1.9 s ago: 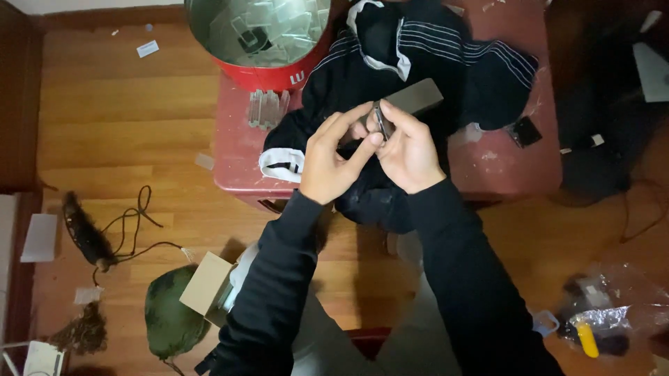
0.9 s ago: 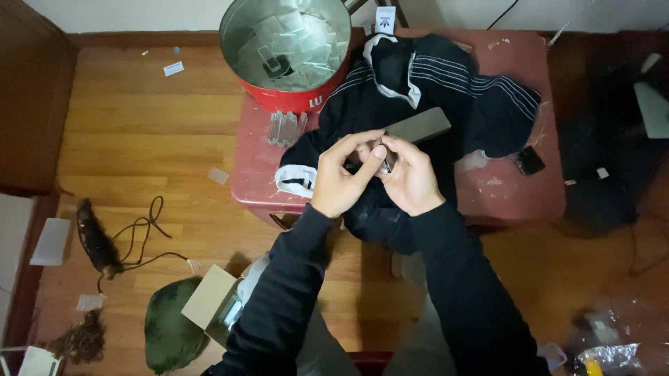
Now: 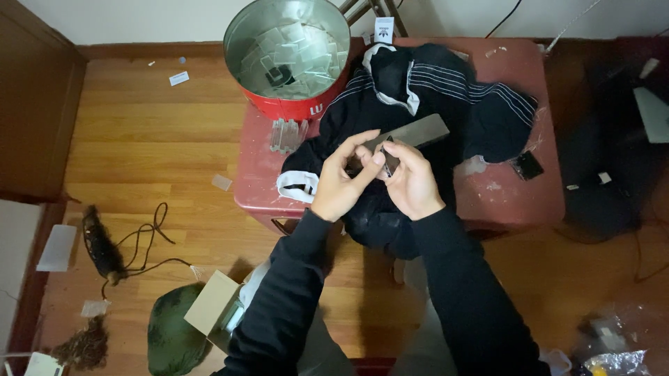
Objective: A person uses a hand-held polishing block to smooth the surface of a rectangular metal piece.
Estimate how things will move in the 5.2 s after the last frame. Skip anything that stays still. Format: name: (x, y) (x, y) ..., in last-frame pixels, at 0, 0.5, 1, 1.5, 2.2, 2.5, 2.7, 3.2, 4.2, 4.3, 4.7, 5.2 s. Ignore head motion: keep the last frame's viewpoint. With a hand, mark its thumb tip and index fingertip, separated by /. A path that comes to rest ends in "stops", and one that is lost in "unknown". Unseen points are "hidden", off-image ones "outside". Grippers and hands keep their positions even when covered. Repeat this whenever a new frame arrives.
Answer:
small dark rectangular metal piece: (389, 159) (389, 156) (378, 152) (388, 138) (400, 142) (384, 149) (382, 149) (384, 146) (392, 146) (384, 151) (388, 150) (406, 146)
left hand: (381, 156)/(377, 133) (384, 159)/(373, 132) (361, 146)/(358, 127) (342, 134)/(349, 126) (370, 148)/(365, 131) (382, 156)/(375, 133) (376, 153)/(372, 135) (376, 151)/(372, 131) (370, 160)/(357, 144) (370, 164)/(358, 144) (367, 171)/(356, 142) (368, 172)/(356, 141)
right hand: (381, 142)/(382, 155) (384, 143)/(382, 154) (367, 155)/(366, 153) (391, 134)/(387, 144) (404, 133)/(399, 150) (385, 137)/(379, 149) (383, 140)/(377, 154) (378, 140)/(378, 152) (385, 151)/(399, 156) (376, 157)/(389, 162) (380, 157)/(394, 166) (397, 151)/(409, 163)

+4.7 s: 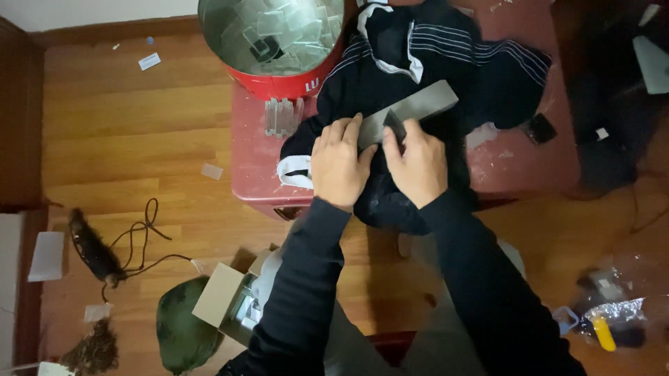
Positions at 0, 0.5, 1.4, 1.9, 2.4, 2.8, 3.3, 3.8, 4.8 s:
small dark rectangular metal piece: (394, 125) (414, 120) (409, 124) (428, 114) (400, 127) (420, 124) (444, 110) (446, 101) (452, 100)
right hand: (386, 133)/(401, 142) (405, 126)/(418, 137) (400, 133)/(413, 135) (420, 124)/(432, 124) (393, 136)/(408, 137) (410, 128)/(424, 128) (433, 118)/(446, 118) (437, 115)/(449, 116) (445, 107)/(455, 112)

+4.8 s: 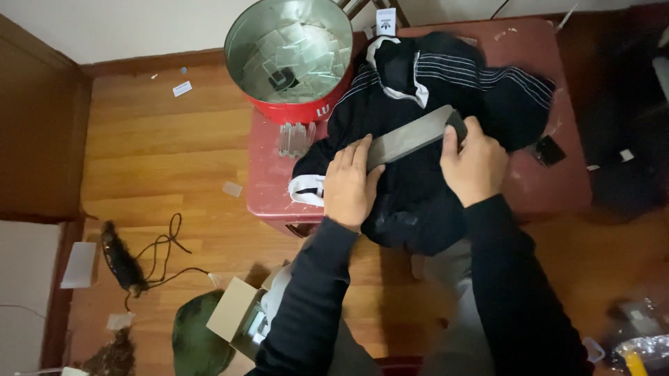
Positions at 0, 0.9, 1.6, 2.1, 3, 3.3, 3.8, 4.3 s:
small dark rectangular metal piece: (456, 125) (453, 127) (445, 128) (413, 146) (421, 140) (431, 134) stops
right hand: (449, 132)/(459, 136) (447, 132)/(456, 138) (436, 138)/(448, 138) (405, 154)/(419, 155) (409, 149)/(422, 146) (422, 143)/(434, 140) (424, 144)/(437, 141) (419, 142)/(432, 141)

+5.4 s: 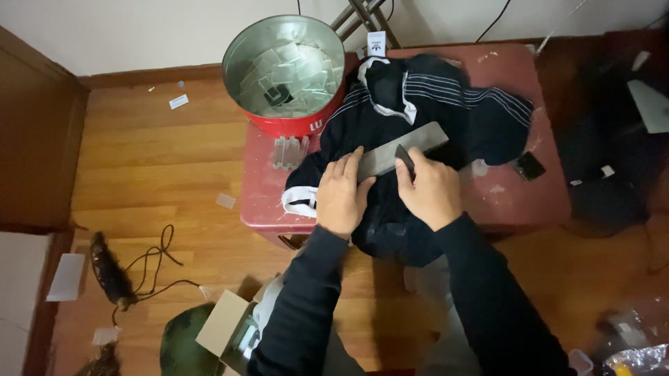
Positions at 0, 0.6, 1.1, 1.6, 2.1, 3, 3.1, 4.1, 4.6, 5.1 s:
small dark rectangular metal piece: (403, 158) (422, 146) (413, 154) (434, 142) (406, 155) (430, 141) (409, 152) (425, 144) (406, 154) (432, 139)
right hand: (395, 165)/(408, 163) (412, 156)/(425, 154) (403, 165)/(416, 157) (425, 152)/(438, 144) (401, 163)/(412, 154) (421, 149)/(436, 150) (400, 164)/(414, 162) (418, 154)/(431, 151) (403, 162)/(415, 153) (425, 149)/(437, 145)

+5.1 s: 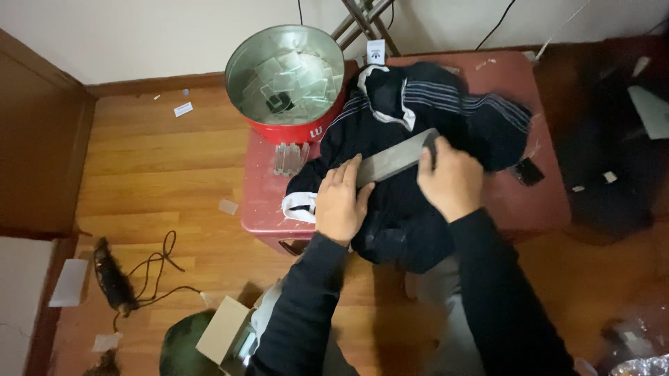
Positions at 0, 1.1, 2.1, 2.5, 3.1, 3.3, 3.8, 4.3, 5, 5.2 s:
small dark rectangular metal piece: (430, 145) (423, 145) (425, 147) (424, 150) (415, 156) (399, 164) (410, 158) (424, 150) (397, 166) (415, 154)
right hand: (423, 155)/(435, 151) (416, 155)/(428, 154) (419, 156)/(430, 148) (417, 160)/(426, 152) (408, 164)/(417, 154) (393, 172)/(402, 170) (400, 164)/(418, 175) (415, 157)/(433, 171) (386, 171)/(406, 178) (406, 160)/(422, 164)

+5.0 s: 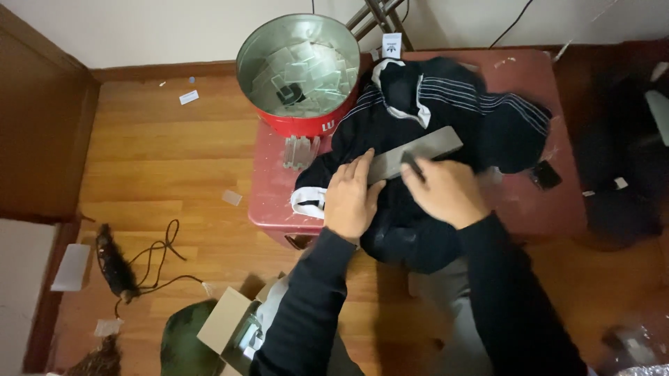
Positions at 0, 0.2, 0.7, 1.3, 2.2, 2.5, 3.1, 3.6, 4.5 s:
small dark rectangular metal piece: (411, 164) (429, 152) (409, 163) (433, 153) (415, 167) (413, 172) stops
left hand: (381, 183)/(371, 151) (381, 184)/(371, 151) (382, 183)/(372, 150) (387, 180)/(372, 151) (408, 177)/(402, 149) (412, 178)/(403, 153) (405, 174)/(403, 163) (405, 174)/(401, 168) (392, 169)/(395, 173)
right hand: (399, 169)/(419, 177) (420, 158)/(436, 163) (398, 166)/(415, 177) (421, 152)/(421, 174) (424, 150)/(425, 188) (420, 154)/(426, 192) (417, 158)/(428, 195) (415, 161)/(424, 192) (411, 161)/(427, 193)

